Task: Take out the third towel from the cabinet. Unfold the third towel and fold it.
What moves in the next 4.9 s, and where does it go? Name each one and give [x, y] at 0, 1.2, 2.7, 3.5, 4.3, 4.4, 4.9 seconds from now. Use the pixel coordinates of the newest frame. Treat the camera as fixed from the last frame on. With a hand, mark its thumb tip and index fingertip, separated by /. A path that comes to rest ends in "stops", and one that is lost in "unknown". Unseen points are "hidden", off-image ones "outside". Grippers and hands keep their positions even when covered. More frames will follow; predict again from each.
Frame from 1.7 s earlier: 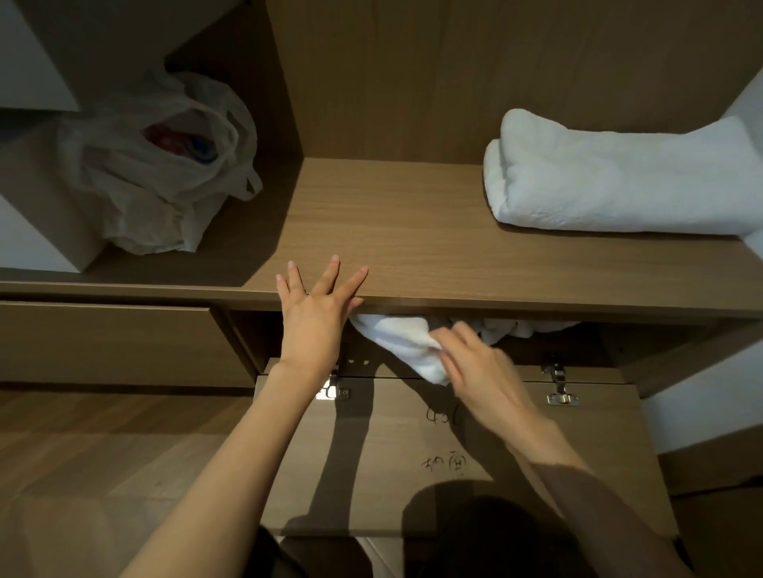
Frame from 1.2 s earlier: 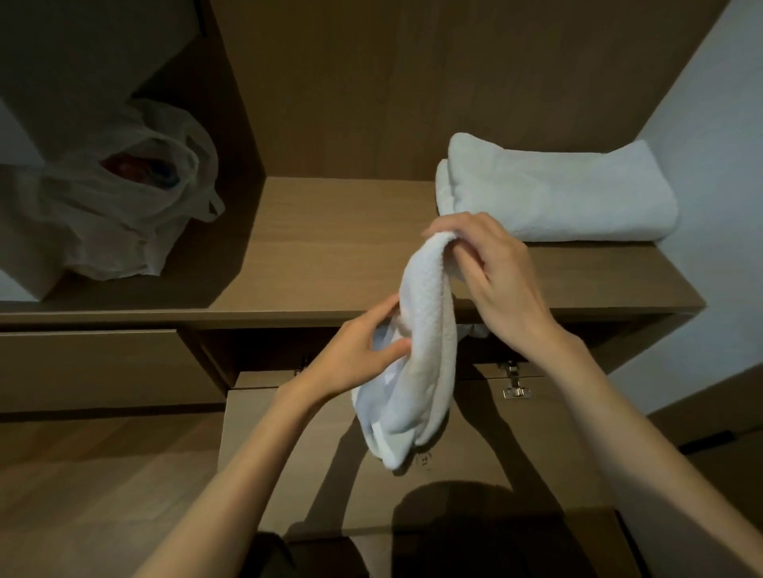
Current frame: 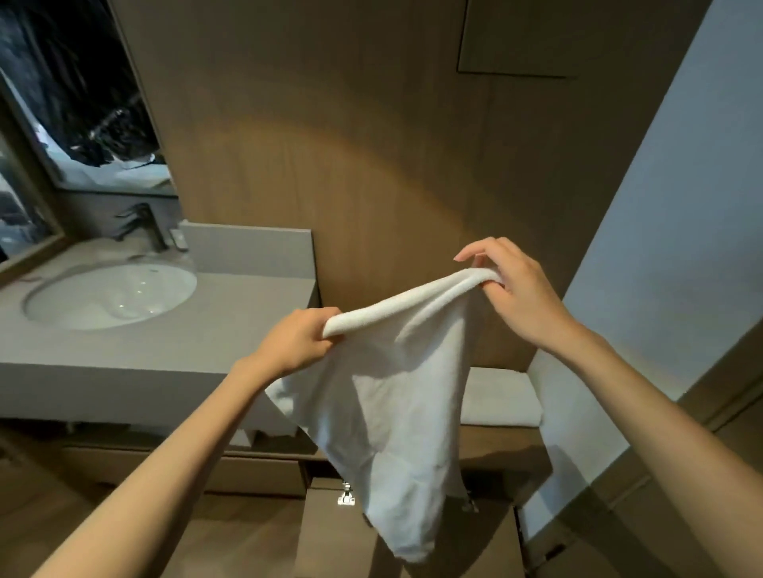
white hand towel: [399, 399] [138, 376] [181, 252] [202, 324] [239, 312] [238, 315] [222, 306]
left hand: [337, 339]/[336, 336] [68, 277]/[61, 270] [140, 170]/[134, 169] [146, 358]/[162, 337] [188, 341]/[193, 323] [171, 346]/[170, 325] [159, 325]/[158, 329]
right hand: [484, 276]/[457, 260] [254, 274]/[257, 276] [253, 160]/[261, 158] [242, 361]/[246, 357] [201, 337]/[211, 322] [198, 336]/[207, 325] [184, 320]/[191, 324]

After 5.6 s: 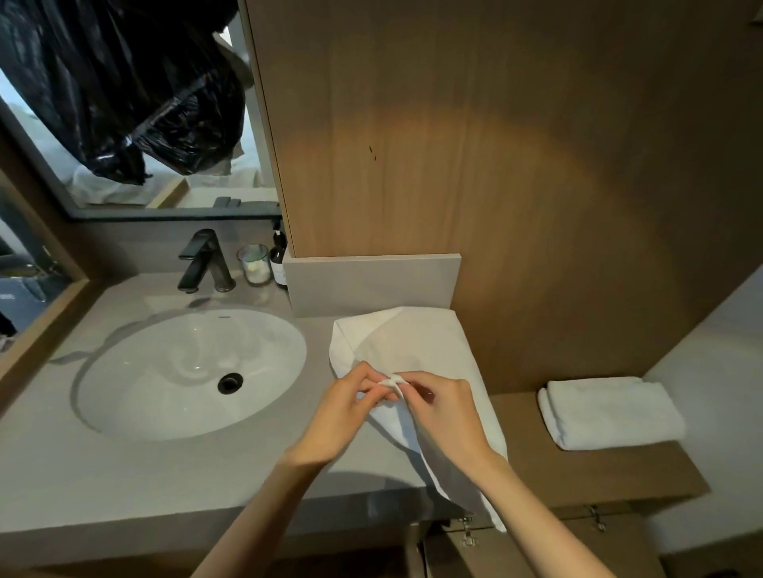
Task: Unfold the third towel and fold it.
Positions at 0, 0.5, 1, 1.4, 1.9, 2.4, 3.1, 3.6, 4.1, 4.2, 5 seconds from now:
white hand towel: [417, 364] [414, 362] [503, 403] [584, 459] [743, 506] outside [421, 477] [383, 400] [390, 392] [390, 393] [379, 403]
left hand: [392, 384]/[391, 388] [401, 387]/[396, 388] [408, 398]/[399, 404] [419, 391]/[410, 394] [441, 334]/[472, 323] [356, 515]/[394, 498] [275, 387]/[270, 399] [293, 308]/[292, 312] [302, 320]/[311, 313] [330, 328]/[335, 323] [354, 340]/[344, 318]
right hand: [396, 387]/[390, 374] [403, 394]/[397, 381] [568, 352]/[562, 324] [760, 400]/[735, 381] outside outside/[756, 460] [536, 358]/[524, 352] [471, 307]/[465, 314] [467, 316]/[470, 314] [455, 317]/[461, 304] [397, 336]/[396, 319]

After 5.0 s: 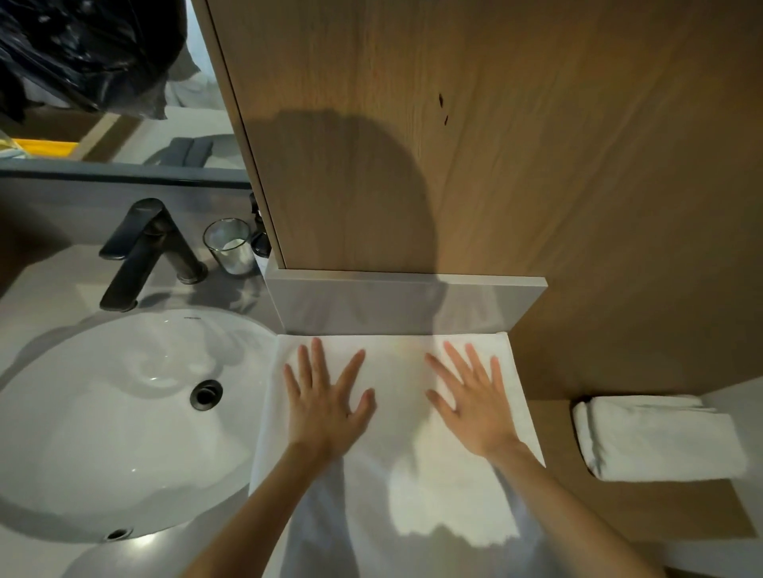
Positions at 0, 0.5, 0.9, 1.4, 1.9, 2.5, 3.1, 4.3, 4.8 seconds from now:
white hand towel: [399, 453] [399, 453] [399, 453] [399, 453] [399, 453] [399, 453] [399, 453] [398, 534] [394, 541]
left hand: [369, 388]/[356, 347] [378, 426]/[373, 390] [347, 448]/[342, 404] [425, 533]/[415, 478] outside/[424, 521] [437, 576]/[426, 515] outside/[350, 549] outside outside
right hand: [432, 387]/[430, 352] [415, 416]/[410, 388] [477, 446]/[474, 407] [530, 530]/[533, 474] outside/[577, 567] outside/[582, 573] outside/[455, 541] [527, 542]/[504, 504] [452, 522]/[437, 469]

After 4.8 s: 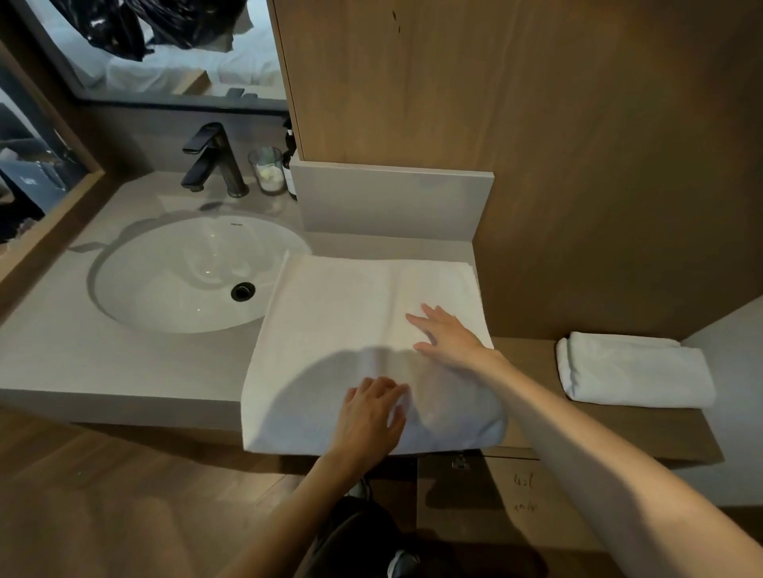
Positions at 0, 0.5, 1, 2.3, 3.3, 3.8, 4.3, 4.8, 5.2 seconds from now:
white hand towel: [372, 352] [375, 339] [375, 339] [375, 339] [378, 351] [381, 353] [389, 254] [382, 326] [385, 326]
left hand: [403, 398]/[408, 375] [381, 331]/[379, 302] [345, 308]/[341, 280] [312, 290]/[309, 265] [268, 287]/[275, 271] [250, 277]/[258, 272] [237, 260]/[241, 252] [254, 362]/[254, 364] [269, 337]/[264, 351]
right hand: [415, 343]/[408, 313] [391, 330]/[393, 309] [433, 320]/[433, 303] [460, 314]/[462, 285] [498, 304]/[493, 289] [511, 303]/[511, 294] [532, 275]/[534, 261] [508, 380]/[494, 362] [489, 334]/[495, 337]

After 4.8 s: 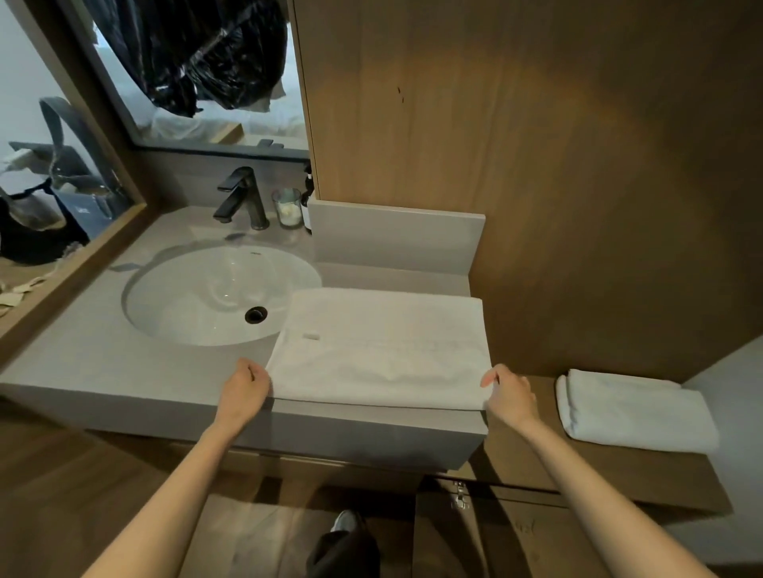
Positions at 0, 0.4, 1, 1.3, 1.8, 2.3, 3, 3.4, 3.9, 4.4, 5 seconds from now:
left hand: [262, 373]/[262, 374] [277, 351]/[272, 364] [296, 355]/[294, 340] [364, 387]/[367, 360] [341, 431]/[339, 373] [269, 423]/[313, 388] [286, 306]/[273, 316] [296, 300]/[285, 308] [304, 306]/[299, 294] [374, 335]/[373, 309] [338, 326]/[326, 304]
right hand: [496, 402]/[483, 383] [479, 357]/[486, 362] [471, 371]/[464, 339] [386, 397]/[384, 366] [418, 436]/[418, 374] [478, 428]/[439, 398] [483, 314]/[486, 317] [480, 320]/[483, 328] [471, 327]/[487, 312] [383, 340]/[388, 318] [441, 331]/[464, 312]

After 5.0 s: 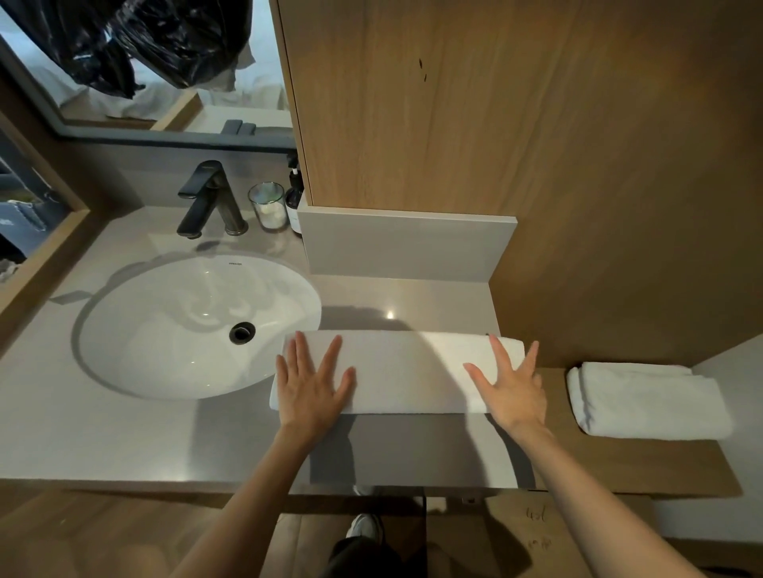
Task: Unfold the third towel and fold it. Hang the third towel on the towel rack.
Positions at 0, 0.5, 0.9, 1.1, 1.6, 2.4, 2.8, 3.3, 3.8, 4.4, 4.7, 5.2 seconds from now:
white hand towel: [399, 372] [412, 423] [471, 460] [538, 511] hidden hidden hidden hidden hidden hidden hidden hidden
left hand: [349, 367]/[331, 335] [356, 430]/[334, 399] [427, 459]/[392, 395] [543, 426]/[498, 306] unknown
right hand: [470, 363]/[493, 335] [499, 405]/[518, 374] [568, 399]/[568, 361] [630, 421]/[621, 357] unknown

